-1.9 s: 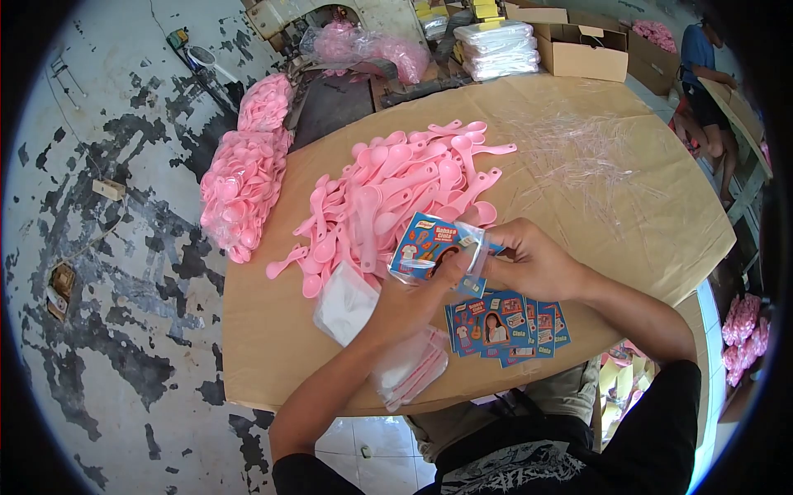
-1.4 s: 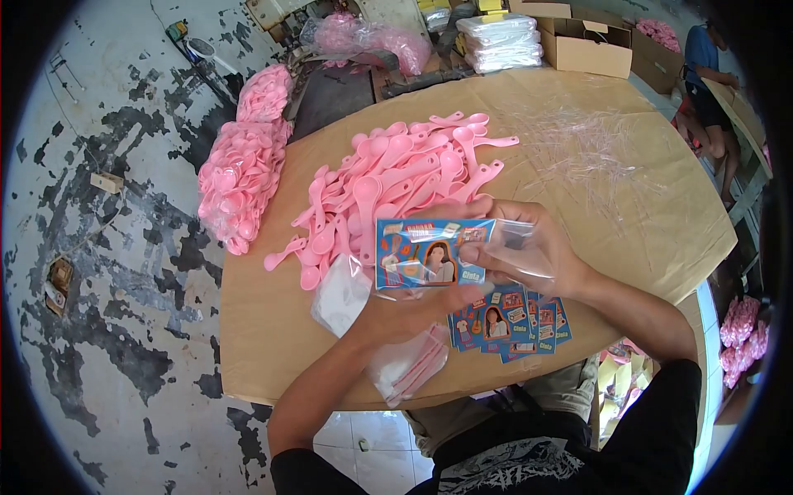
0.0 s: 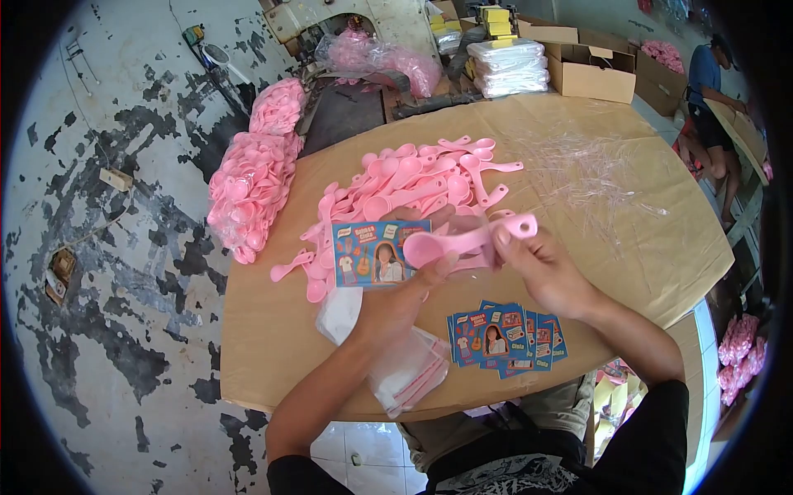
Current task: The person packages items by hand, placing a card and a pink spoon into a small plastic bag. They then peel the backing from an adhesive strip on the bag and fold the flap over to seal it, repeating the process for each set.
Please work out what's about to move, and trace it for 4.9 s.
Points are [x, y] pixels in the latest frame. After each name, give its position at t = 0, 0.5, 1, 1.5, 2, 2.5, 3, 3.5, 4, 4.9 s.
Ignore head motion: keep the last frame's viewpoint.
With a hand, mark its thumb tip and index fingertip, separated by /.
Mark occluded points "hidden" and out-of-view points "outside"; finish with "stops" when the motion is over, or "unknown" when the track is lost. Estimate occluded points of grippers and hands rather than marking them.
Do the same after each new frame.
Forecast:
blue picture card with yellow back: [382, 252] [457, 214] [478, 304] [493, 324] [492, 339] [486, 349] [472, 315] [477, 304] [465, 302] [465, 298]
clear plastic bag: [409, 251] [486, 208] [479, 289] [487, 286] [490, 320] [486, 332] [468, 295] [474, 297] [465, 293] [466, 291]
pink plastic spoon: [466, 240] [557, 202] [479, 299] [471, 295] [476, 303] [476, 310] [457, 279] [452, 268] [459, 259] [462, 256]
left hand: [443, 252]/[419, 215] [410, 233]/[418, 208] [506, 313]/[478, 242] [500, 325]/[511, 289] [451, 264]/[471, 255] [457, 284]/[469, 280] [434, 239]/[448, 226] [441, 240]/[452, 229] [442, 248]/[455, 237] [436, 259]/[441, 268]
right hand: [500, 232]/[472, 254] [579, 171]/[564, 169] [472, 233]/[482, 248] [482, 237]/[471, 194] [481, 261]/[471, 242] [483, 261]/[486, 251] [581, 154]/[565, 132] [476, 254]/[466, 250] [479, 260]/[467, 254] [504, 254]/[487, 261]

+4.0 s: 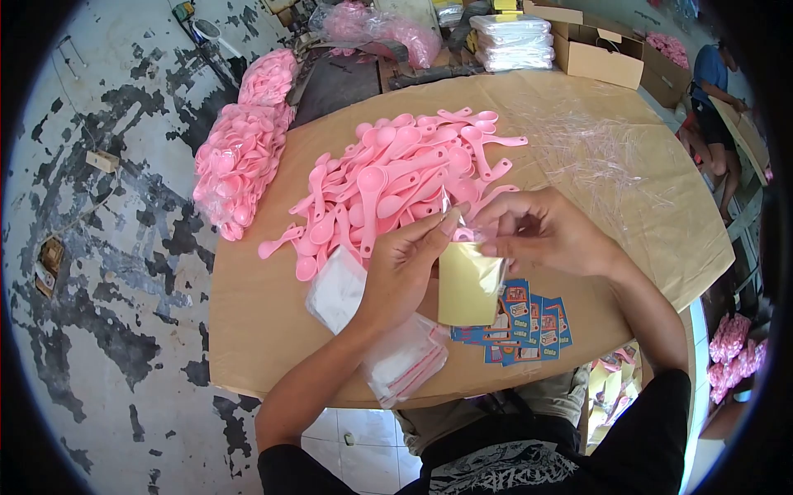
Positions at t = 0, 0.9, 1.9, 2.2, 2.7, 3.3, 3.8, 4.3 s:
blue picture card with yellow back: [496, 326] [496, 326] [496, 326] [496, 326] [496, 326] [492, 313] [463, 209] [441, 188]
clear plastic bag: hidden hidden hidden [378, 311] [440, 264] [407, 187] [365, 188] [345, 198]
left hand: [445, 223]/[458, 212] [439, 236]/[444, 246] [372, 287]/[368, 282] [351, 332]/[354, 329] [353, 323]/[363, 324] [420, 184]/[430, 177] [385, 195]/[400, 186] [364, 188]/[382, 179]
right hand: [486, 238]/[473, 231] [514, 233]/[495, 240] [464, 329]/[465, 297] [401, 322]/[428, 308] [456, 256]/[446, 256] [528, 317]/[516, 279] [498, 202]/[486, 200] [490, 197]/[474, 186]

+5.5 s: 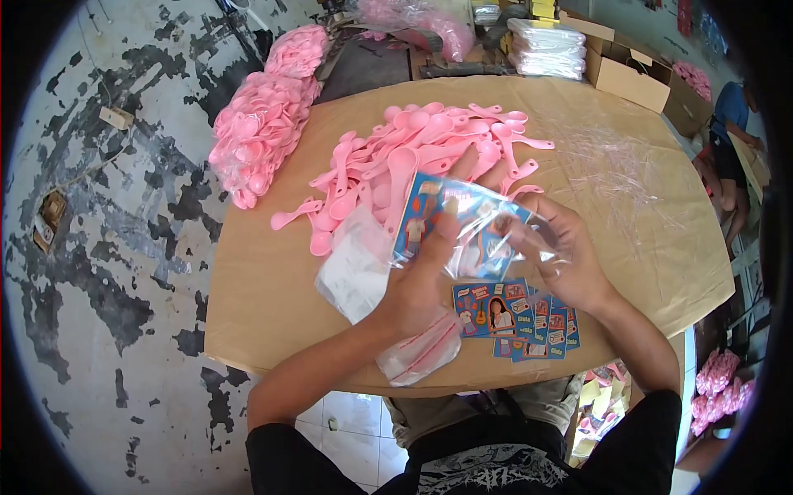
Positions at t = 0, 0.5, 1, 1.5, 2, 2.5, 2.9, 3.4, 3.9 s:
blue picture card with yellow back: [458, 230] [388, 204] [394, 193] [381, 184] [373, 178] [402, 198] [392, 197] [541, 203] [517, 273]
clear plastic bag: [477, 233] [412, 209] [432, 197] [416, 188] [411, 184] [431, 207] [426, 193] [555, 190] [501, 246]
pink plastic spoon: hidden hidden hidden [553, 171] [554, 176] [513, 221] [524, 187] [591, 180] [482, 231]
left hand: [451, 209]/[466, 153] [418, 215]/[415, 168] [430, 198]/[424, 152] [413, 180]/[403, 140] [397, 171]/[385, 140] [425, 198]/[421, 149] [441, 187]/[422, 149] [428, 175]/[419, 133] [524, 279]/[519, 245]
right hand: [506, 229]/[492, 225] [534, 219]/[528, 229] [534, 217]/[526, 204] [549, 187]/[535, 148] [560, 191]/[545, 168] [527, 225]/[508, 193] [547, 196]/[531, 181] [609, 167]/[602, 157] [526, 145]/[522, 124]

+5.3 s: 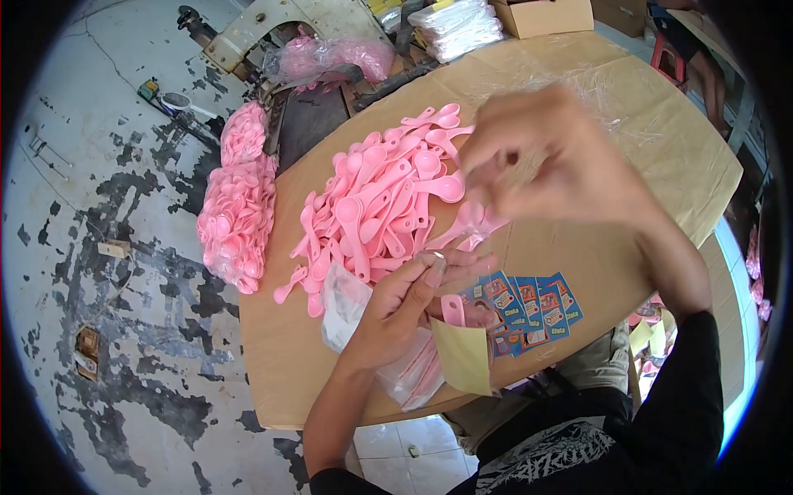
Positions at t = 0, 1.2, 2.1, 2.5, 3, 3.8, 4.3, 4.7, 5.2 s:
blue picture card with yellow back: [462, 355] [458, 292] [449, 280] [461, 280] [451, 288] hidden hidden hidden hidden
clear plastic bag: [461, 328] [453, 280] [447, 273] [457, 272] [447, 279] hidden hidden hidden hidden
pink plastic spoon: [454, 313] [431, 259] [423, 246] [429, 249] [421, 250] hidden hidden hidden hidden
blue picture card with yellow back: [458, 319] [458, 319] [458, 319] [458, 319] [458, 319] [458, 319] [458, 319] [445, 299] [406, 237]
clear plastic bag: hidden hidden hidden hidden hidden [365, 323] [370, 274] [317, 243] [295, 248]
left hand: [432, 266]/[463, 248] [406, 242]/[420, 214] [405, 250]/[419, 232] [407, 261]/[414, 264] [441, 277]/[408, 253] [354, 349]/[361, 338] [360, 311]/[385, 312] [306, 232]/[341, 210] [311, 238]/[329, 229]
right hand: [490, 192]/[486, 185] [452, 261]/[432, 244] [475, 215]/[461, 224] [472, 214]/[464, 223] [457, 264]/[432, 236] [399, 328]/[408, 315] [385, 248]/[384, 253] [467, 310]/[425, 279] [418, 264]/[410, 247]

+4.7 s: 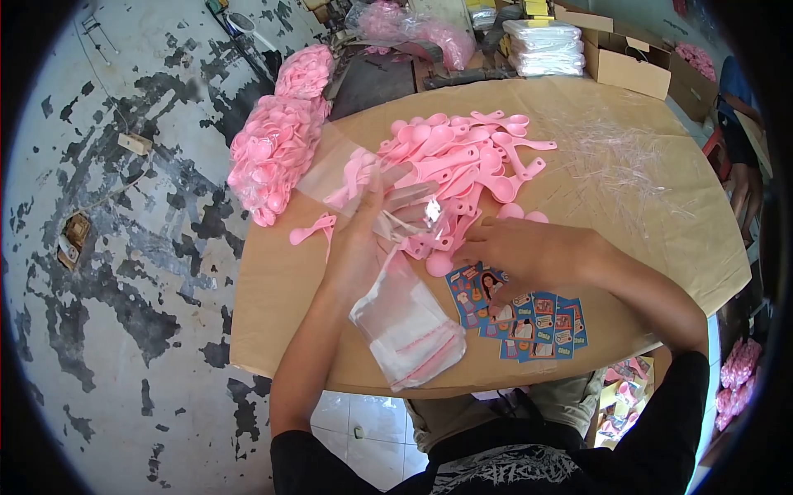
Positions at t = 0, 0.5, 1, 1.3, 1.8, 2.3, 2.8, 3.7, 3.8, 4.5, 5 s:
blue picture card with yellow back: [481, 287] [469, 216] [451, 215] [450, 226] [439, 214] [426, 220] [386, 237] [364, 203] [375, 210] [546, 240] [519, 302]
clear plastic bag: [378, 192] [355, 189] [329, 198] [337, 197] [374, 204] [413, 221] [427, 236] [391, 199] [406, 208] [559, 220] [497, 280]
pink plastic spoon: hidden hidden hidden hidden hidden hidden hidden [516, 179] [494, 197] [549, 240] [467, 288]
left hand: [375, 177]/[410, 170] [377, 185]/[394, 183] [377, 181]/[405, 171] [399, 195]/[415, 178] [402, 202]/[425, 193] [412, 205]/[418, 161] [440, 258]/[419, 195] [392, 197]/[378, 161] [405, 204]/[394, 165] [444, 247]/[431, 167] [490, 306]/[500, 261]
right hand: [494, 305]/[464, 263] [468, 246]/[462, 228] [453, 234]/[444, 220] [451, 241]/[443, 234] [454, 227]/[441, 220] [449, 228]/[439, 219] [466, 245]/[463, 239] [534, 168]/[528, 170] [516, 189]/[512, 189] [590, 156]/[607, 165] [459, 185]/[445, 160]

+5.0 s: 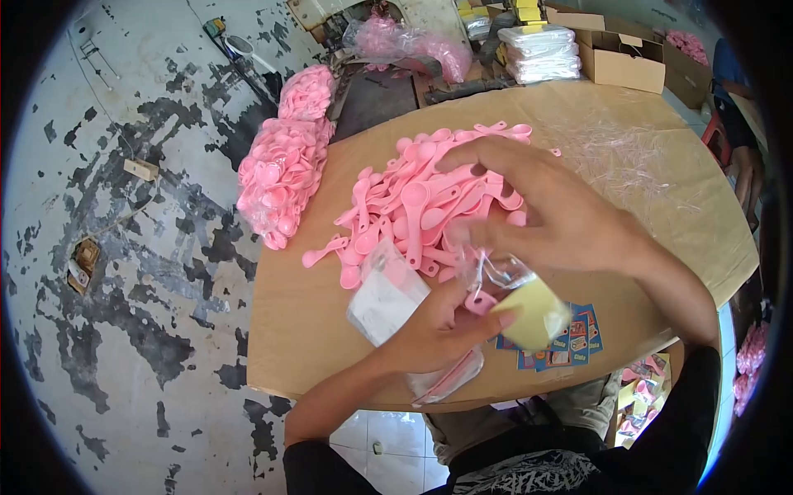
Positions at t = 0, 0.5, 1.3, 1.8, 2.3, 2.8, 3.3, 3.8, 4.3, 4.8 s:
blue picture card with yellow back: [533, 314] [517, 354] [510, 343] [511, 320] [507, 321] [507, 309] [511, 300] [506, 305] [510, 287] hidden
clear plastic bag: [511, 295] [512, 328] [507, 329] [497, 293] [503, 295] [507, 299] [511, 293] [505, 294] [509, 279] hidden
pink plastic spoon: [482, 303] [488, 318] [483, 304] [475, 287] [477, 285] [489, 266] [485, 256] [485, 258] [481, 245] hidden
left hand: [505, 319]/[513, 275] [510, 342]/[524, 301] [474, 281]/[489, 271] [464, 256]/[478, 230] [471, 246]/[482, 225] [475, 256]/[485, 229] [476, 258]/[486, 235] [470, 269]/[474, 267] [480, 278]/[467, 250] [406, 306]/[401, 307]
right hand: [470, 206]/[455, 182] [497, 255]/[479, 237] [487, 260]/[479, 247] [604, 159]/[601, 160] [523, 279]/[504, 256] [508, 267]/[493, 252] [527, 241]/[505, 234] [545, 253]/[530, 265] [521, 266]/[494, 232] [466, 319]/[481, 301]

